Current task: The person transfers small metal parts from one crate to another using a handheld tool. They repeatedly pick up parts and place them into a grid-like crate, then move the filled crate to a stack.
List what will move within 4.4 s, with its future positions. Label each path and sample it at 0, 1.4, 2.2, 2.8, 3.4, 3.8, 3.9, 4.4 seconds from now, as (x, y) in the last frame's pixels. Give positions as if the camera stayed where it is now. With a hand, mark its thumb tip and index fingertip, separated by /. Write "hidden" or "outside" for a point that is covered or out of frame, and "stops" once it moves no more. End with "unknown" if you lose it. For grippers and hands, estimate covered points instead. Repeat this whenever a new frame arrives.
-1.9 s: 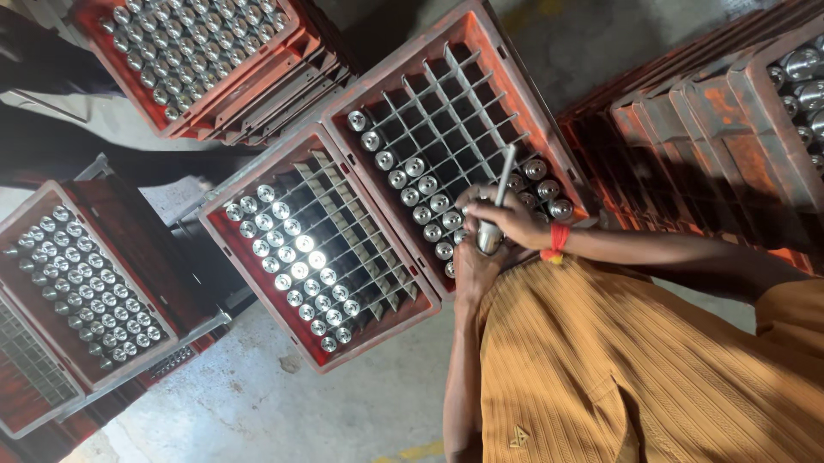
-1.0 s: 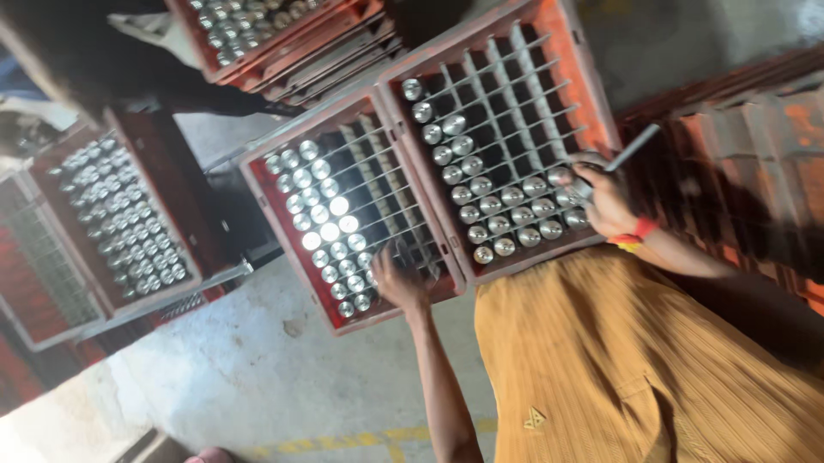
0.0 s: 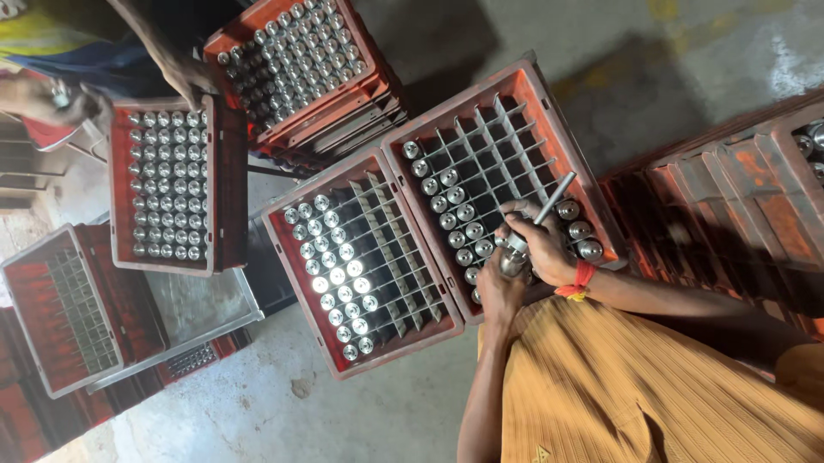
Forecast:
metal hand tool with rod handle: (538, 219) (602, 218) (537, 235) (548, 219) (578, 218) (581, 228) (573, 228) (540, 237)
shiny cylindrical metal part: (511, 262) (442, 163) stops
shiny cylindrical metal part: (369, 302) (368, 300) (461, 273) (521, 265) (431, 144) stops
shiny cylindrical metal part: (362, 286) (362, 286) (362, 286) (362, 286) (362, 286) (362, 286) (361, 289) (455, 277)
left hand: (521, 265)/(511, 255) (392, 299)/(367, 283) (478, 273)/(468, 267) (543, 275)/(526, 254) (459, 210)/(454, 192) (380, 288)/(353, 284) (379, 288)/(352, 284) (475, 273)/(468, 274)
right hand: (511, 220)/(507, 213) (570, 213)/(567, 207) (510, 241)/(505, 237) (527, 219)/(519, 213) (550, 216)/(547, 209) (553, 229)/(548, 223) (547, 231)/(542, 226) (514, 242)/(509, 237)

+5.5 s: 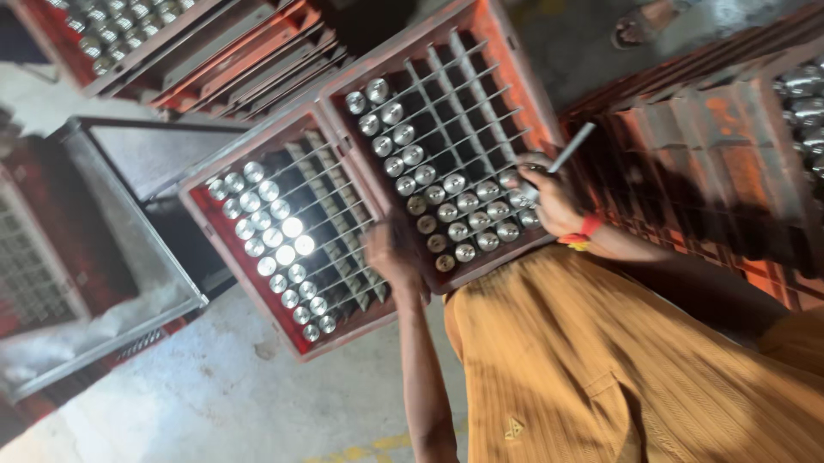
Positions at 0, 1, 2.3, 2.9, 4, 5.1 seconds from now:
metal hand tool with rod handle: (552, 168) (500, 179) (544, 168) (497, 178) (552, 154) (506, 172)
shiny cylindrical metal part: (304, 244) (471, 230) (444, 164) stops
shiny cylindrical metal part: (292, 228) (292, 228) (291, 227) (429, 224) (434, 144) (434, 144)
shiny cylindrical metal part: (279, 210) (279, 210) (279, 210) (279, 210) (279, 210) (473, 224)
left hand: (395, 225)/(388, 213) (486, 232)/(472, 222) (305, 219)/(280, 218) (444, 221)/(438, 215) (407, 198)/(406, 178) (486, 222)/(472, 213)
right hand: (523, 169)/(520, 163) (469, 185)/(462, 182) (517, 173)/(513, 166) (470, 187)/(463, 182) (525, 156)/(522, 148) (478, 176)/(472, 170)

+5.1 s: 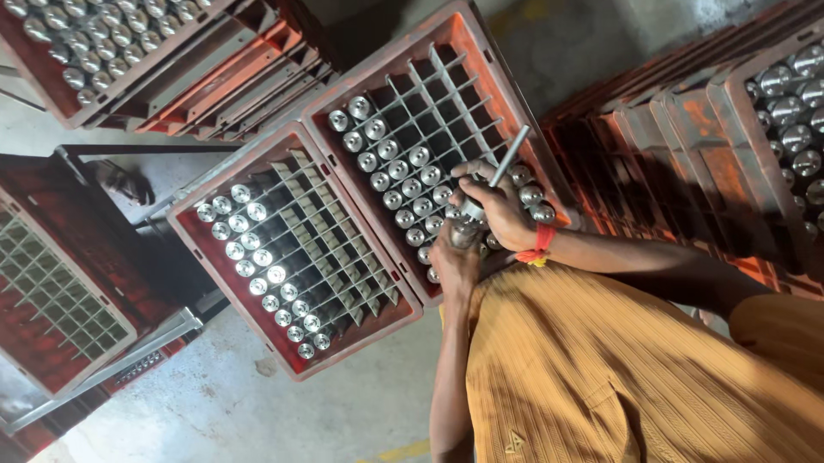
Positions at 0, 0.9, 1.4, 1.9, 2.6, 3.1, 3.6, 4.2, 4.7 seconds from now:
metal hand tool with rod handle: (493, 181) (573, 105) (572, 155) (564, 184) (493, 195) (546, 136) (541, 176) (548, 186) (486, 189)
shiny cylindrical metal part: (462, 234) (424, 168) (406, 136) stops
shiny cylindrical metal part: (256, 211) (256, 211) (256, 211) (250, 229) (472, 231) (397, 152) (394, 114) stops
shiny cylindrical metal part: (241, 193) (241, 193) (241, 193) (241, 193) (241, 193) (241, 193) (241, 193) (267, 232) (470, 235)
left hand: (476, 231)/(462, 223) (442, 178)/(412, 158) (336, 200)/(318, 188) (269, 229)/(240, 234) (485, 238)/(470, 223) (415, 159)/(385, 143) (294, 186)/(268, 178) (260, 242)/(248, 222) (489, 245)/(481, 233)
right hand: (465, 186)/(459, 180) (535, 102)/(533, 91) (542, 156)/(538, 151) (534, 188)/(531, 181) (464, 195)/(458, 192) (513, 136)/(510, 129) (512, 178)/(507, 171) (515, 191)/(509, 184) (455, 197)/(450, 191)

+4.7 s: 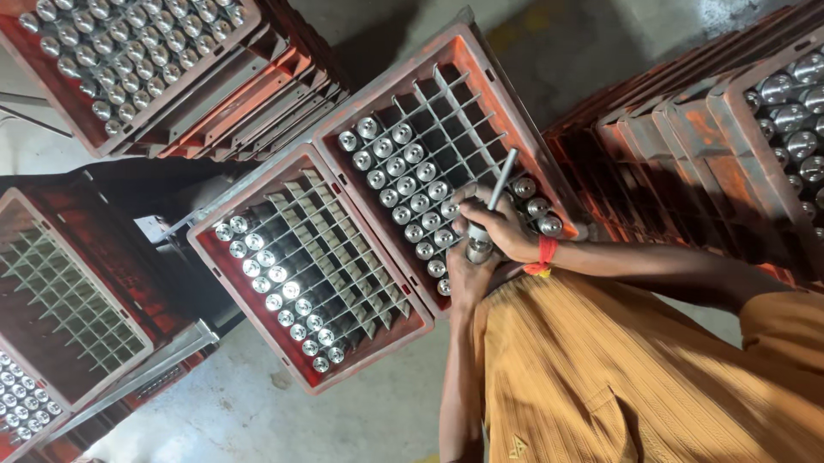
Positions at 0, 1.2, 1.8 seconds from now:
metal hand tool with rod handle: (493, 201) (544, 178) (542, 191)
shiny cylindrical metal part: (479, 246) (389, 109) (389, 109)
left hand: (498, 255)/(490, 244) (417, 218)/(412, 210) (345, 344)/(324, 352)
right hand: (463, 209)/(458, 204) (517, 180)/(515, 172) (516, 196)/(511, 191)

